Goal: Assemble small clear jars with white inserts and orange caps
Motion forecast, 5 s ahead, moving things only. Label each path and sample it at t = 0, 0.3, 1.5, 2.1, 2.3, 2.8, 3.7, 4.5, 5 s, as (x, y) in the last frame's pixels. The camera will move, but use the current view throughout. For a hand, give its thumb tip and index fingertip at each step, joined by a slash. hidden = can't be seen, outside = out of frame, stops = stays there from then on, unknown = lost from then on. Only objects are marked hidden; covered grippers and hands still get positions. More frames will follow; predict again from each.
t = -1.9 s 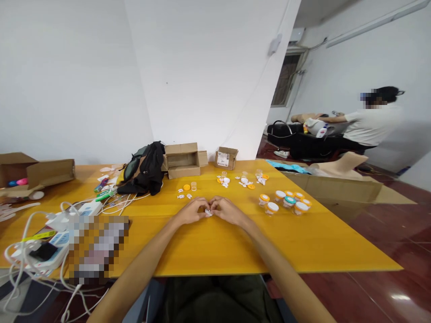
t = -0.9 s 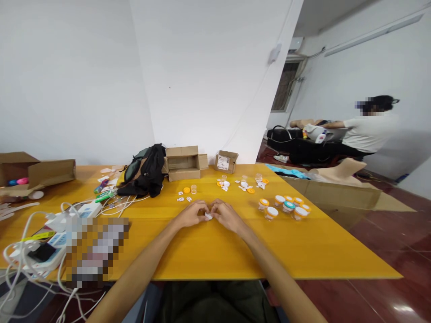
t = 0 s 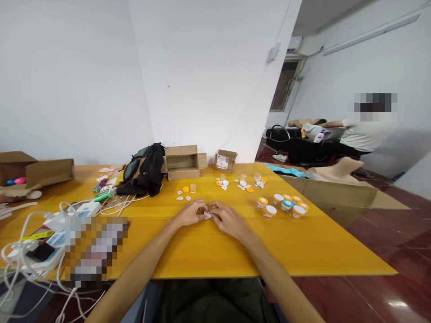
left hand: (209, 218)/(208, 216) (209, 217)/(208, 216) (207, 216)/(207, 216) (205, 216)/(207, 210) (193, 208)/(198, 203) (186, 206)/(188, 209) (201, 211)/(204, 215) stops

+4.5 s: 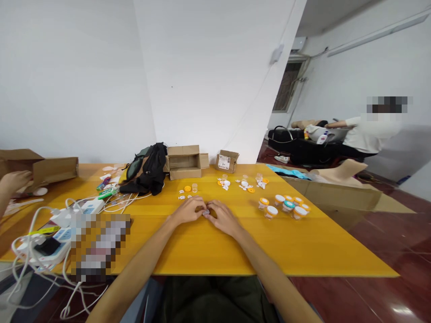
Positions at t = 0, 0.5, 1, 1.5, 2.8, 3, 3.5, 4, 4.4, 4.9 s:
orange cap: (187, 188) (187, 188) (187, 188) (187, 188) (187, 188) (187, 188) (187, 189) (187, 189) (189, 190) (203, 202)
left hand: (203, 211)/(206, 214) (203, 210)/(205, 213) (205, 210)/(206, 214) (204, 210)/(205, 214) (204, 211)/(205, 215) (204, 211)/(206, 213) (188, 195)/(192, 192) (185, 196)/(189, 197) (190, 194)/(192, 193) (206, 200)/(205, 205)

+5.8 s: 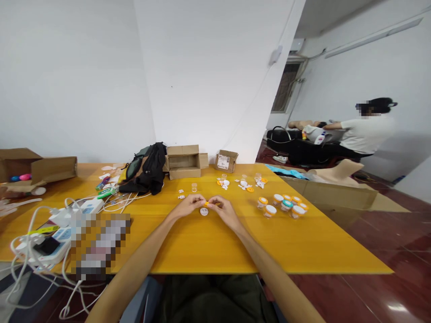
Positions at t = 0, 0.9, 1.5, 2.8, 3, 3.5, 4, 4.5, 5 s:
left hand: (207, 202)/(206, 206) (207, 216)/(207, 204) (207, 217)/(207, 203) (208, 218)/(207, 204) (208, 218)/(207, 205) (208, 216)/(207, 208) (207, 213)/(207, 208) (205, 212)/(207, 205) (201, 209)/(205, 206)
right hand: (206, 203)/(207, 205) (210, 202)/(212, 204) (205, 206)/(208, 208) (205, 211)/(201, 215) (205, 211)/(200, 213) (205, 211)/(197, 210) (205, 209)/(198, 207) (204, 208)/(197, 206) (202, 207)/(195, 205)

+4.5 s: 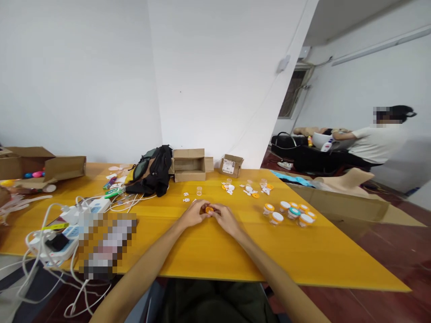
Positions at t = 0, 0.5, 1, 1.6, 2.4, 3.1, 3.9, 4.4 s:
right hand: (209, 212)/(202, 210) (207, 210)/(199, 208) (207, 210)/(202, 210) (204, 210)/(205, 210) (207, 211)/(205, 209) (210, 202)/(208, 206) stops

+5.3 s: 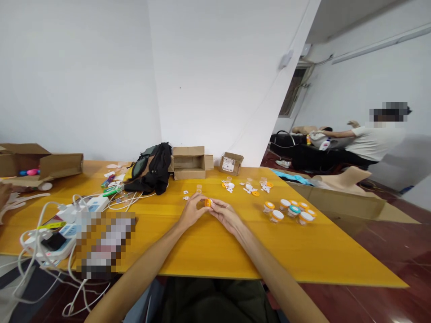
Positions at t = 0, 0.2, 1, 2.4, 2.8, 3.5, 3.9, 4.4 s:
left hand: (211, 207)/(210, 202) (212, 207)/(211, 202) (212, 208)/(212, 202) (212, 210)/(214, 205) (208, 211)/(212, 207) (185, 198)/(189, 195) (187, 198)/(189, 200) (199, 199)/(197, 198)
right hand: (210, 205)/(209, 201) (210, 204)/(208, 202) (212, 202)/(208, 203) (210, 196)/(205, 210) (216, 197)/(212, 204) (202, 200)/(199, 199) (194, 200)/(193, 199) (200, 198)/(199, 198)

